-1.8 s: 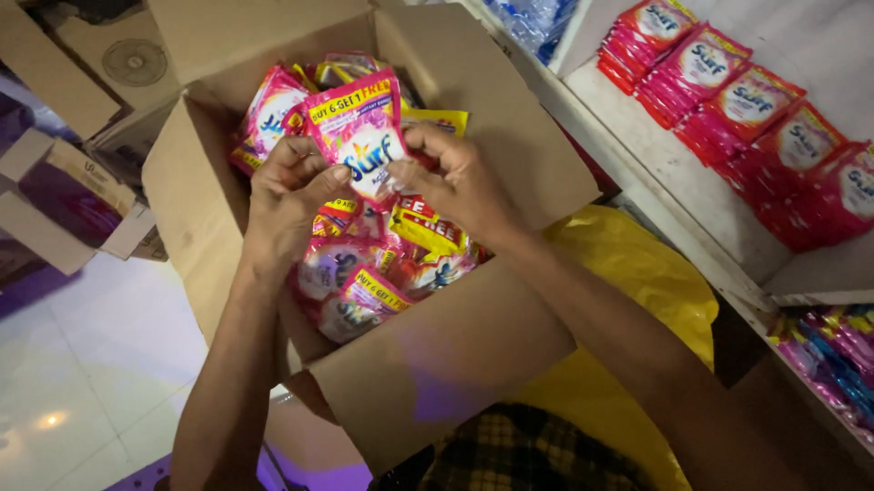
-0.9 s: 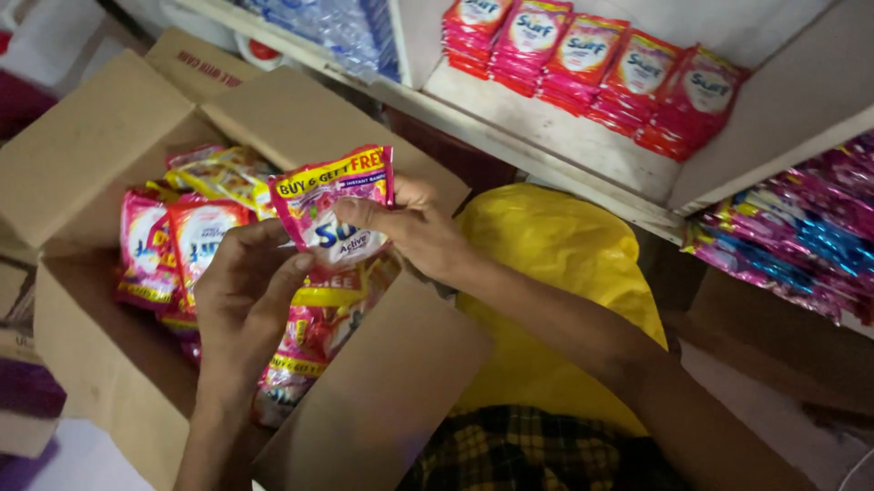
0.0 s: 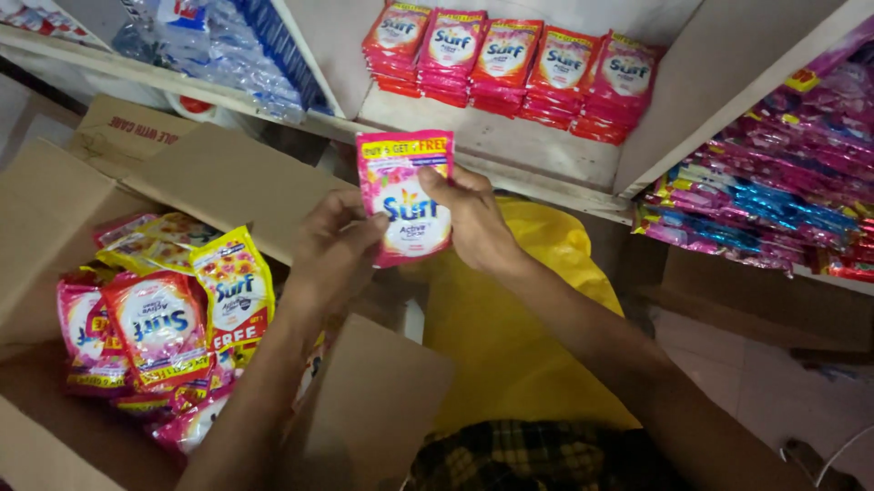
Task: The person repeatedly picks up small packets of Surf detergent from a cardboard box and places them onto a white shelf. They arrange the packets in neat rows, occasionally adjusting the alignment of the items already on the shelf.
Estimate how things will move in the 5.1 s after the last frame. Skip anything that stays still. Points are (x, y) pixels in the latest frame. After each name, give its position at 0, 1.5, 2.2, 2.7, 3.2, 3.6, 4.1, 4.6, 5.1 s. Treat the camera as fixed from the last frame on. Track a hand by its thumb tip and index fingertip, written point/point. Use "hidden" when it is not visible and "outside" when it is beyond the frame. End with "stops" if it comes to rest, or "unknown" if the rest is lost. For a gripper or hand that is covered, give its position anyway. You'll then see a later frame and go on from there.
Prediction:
pink Surf detergent packet: (408, 198) (484, 152) (485, 150) (505, 128) (556, 121) (577, 58) (570, 63) stops
left hand: (378, 218)/(375, 205) (476, 150)/(472, 139) (479, 151)/(476, 140) (494, 140)/(488, 122) (529, 140)/(520, 116) (519, 153)/(511, 130) (520, 150)/(517, 123) (516, 130)/(508, 121) (519, 113)/(510, 100)
right hand: (428, 171)/(409, 170) (598, 93)/(592, 83) (580, 92)/(578, 73) (550, 91)/(533, 91) (573, 117)/(581, 100) (591, 56)/(594, 41) (591, 63)/(599, 36) (584, 78)/(591, 35) (578, 81)/(585, 43)

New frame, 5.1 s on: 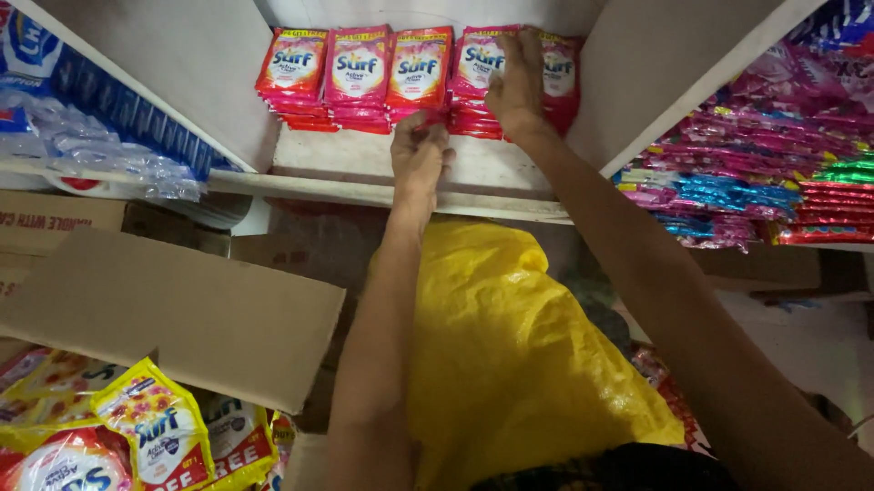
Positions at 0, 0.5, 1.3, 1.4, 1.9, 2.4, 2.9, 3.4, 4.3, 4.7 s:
left hand: (442, 129)/(430, 116) (441, 112)/(426, 97) (307, 232)/(255, 175) (206, 292)/(162, 289) outside outside outside outside outside outside
right hand: (498, 81)/(497, 41) (493, 80)/(493, 37) (335, 238)/(303, 196) (306, 278)/(270, 241) (221, 435)/(172, 417) outside outside outside outside outside

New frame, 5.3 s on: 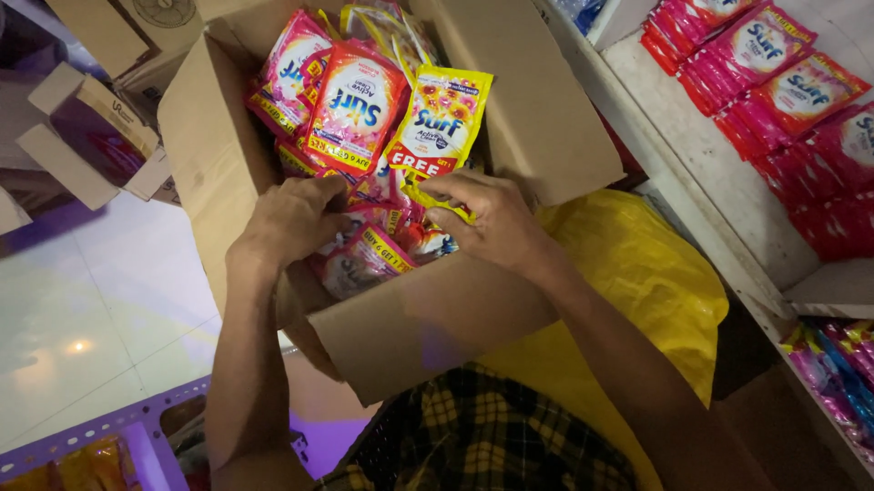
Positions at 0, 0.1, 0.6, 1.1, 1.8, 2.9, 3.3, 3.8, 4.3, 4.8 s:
pink Surf detergent packet: (351, 225) (349, 225) (342, 220) (349, 189) (374, 186) (407, 171) (465, 164) (573, 152) (620, 118) (672, 162)
left hand: (346, 224)/(343, 188) (344, 224)/(342, 190) (325, 206)/(330, 197) (318, 187)/(311, 171) (344, 185)/(329, 171) (354, 167)/(345, 154) (420, 158)/(405, 109) (517, 145)/(515, 134) (571, 110)/(571, 98) (593, 184)/(592, 144)
right hand: (431, 215)/(426, 186) (429, 217)/(426, 188) (432, 219)/(429, 189) (431, 217)/(426, 186) (433, 201)/(428, 176) (447, 189)/(450, 164) (486, 189)/(480, 166) (609, 179)/(616, 149) (649, 175)/(645, 139) (676, 179)/(692, 160)

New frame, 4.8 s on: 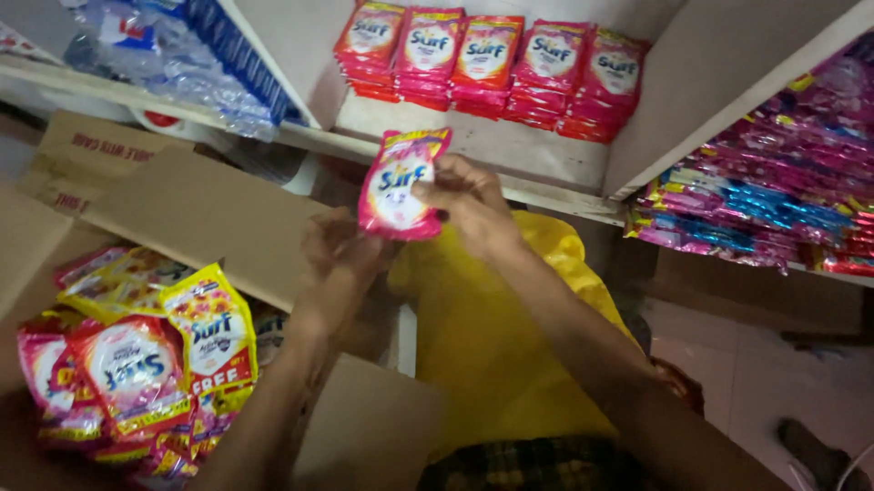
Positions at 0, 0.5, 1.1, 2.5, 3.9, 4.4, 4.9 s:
pink Surf detergent packet: (403, 184) (513, 105) (423, 16) (335, 27) stops
red-orange Surf detergent packet: (134, 371) (134, 371) (134, 371) (134, 371) (171, 328) (195, 323) (171, 333)
left hand: (371, 243)/(345, 216) (364, 241)/(345, 195) (414, 150)/(405, 98) (412, 150)/(401, 107) (178, 330)/(115, 322) (186, 340)/(157, 336) (154, 333)/(139, 329)
right hand: (419, 191)/(418, 168) (516, 111)/(521, 95) (450, 24)/outside (407, 53)/(413, 8) (213, 317)/(182, 308) (223, 309)/(191, 303) (211, 299)/(152, 279)

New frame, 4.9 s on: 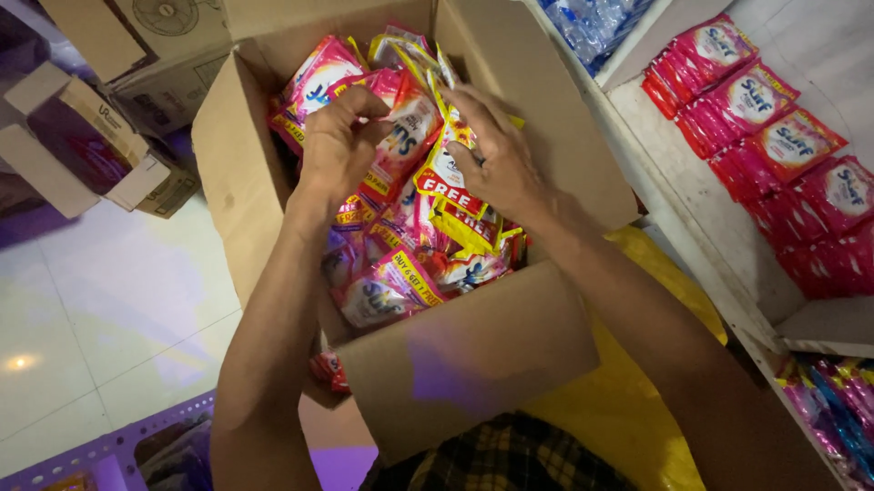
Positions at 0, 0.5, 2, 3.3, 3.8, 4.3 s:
red-orange Surf detergent packet: (400, 140) (416, 143) (428, 108) (455, 136) (484, 134) (499, 135)
left hand: (382, 127)/(382, 115) (430, 148)/(438, 133) (413, 126)/(409, 92) (446, 155)/(449, 105) (481, 155)/(485, 104) (493, 143)/(500, 102)
right hand: (453, 146)/(448, 92) (461, 146)/(449, 116) (463, 130)/(459, 116) (458, 143)/(447, 131) (543, 114)/(551, 73) (562, 128)/(590, 61)

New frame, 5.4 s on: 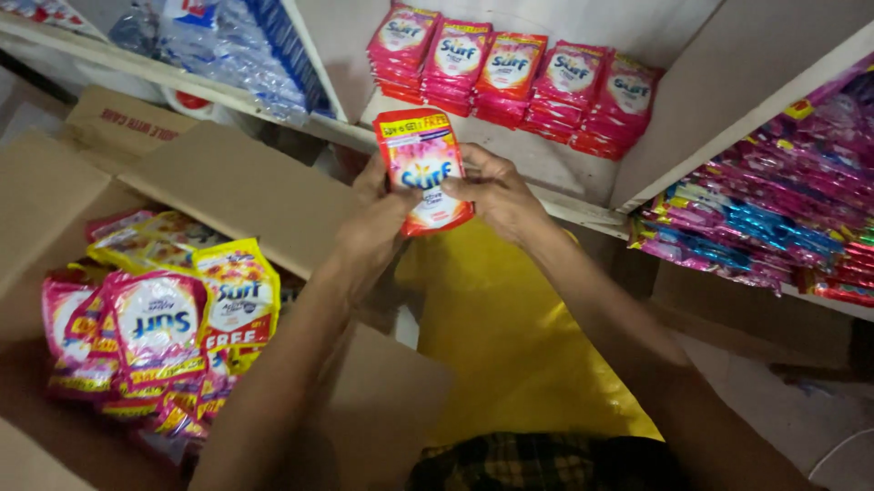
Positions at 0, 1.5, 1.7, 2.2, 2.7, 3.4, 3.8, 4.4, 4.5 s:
red-orange Surf detergent packet: (425, 172) (535, 64) (531, 63) (532, 69) (554, 57) (533, 47) (532, 40) (552, 37) (554, 36)
left hand: (420, 190)/(411, 145) (475, 175)/(468, 139) (479, 170)/(470, 133) (483, 164)/(472, 126) (492, 157)/(483, 117) (514, 110)/(515, 61) (510, 89)/(513, 47) (503, 95)/(504, 45) (504, 98)/(505, 47)
right hand: (445, 183)/(435, 156) (543, 76)/(550, 48) (541, 71)/(547, 44) (544, 72)/(548, 48) (564, 57)/(579, 39) (544, 53)/(546, 32) (547, 56)/(547, 38) (543, 73)/(538, 41) (546, 81)/(542, 41)

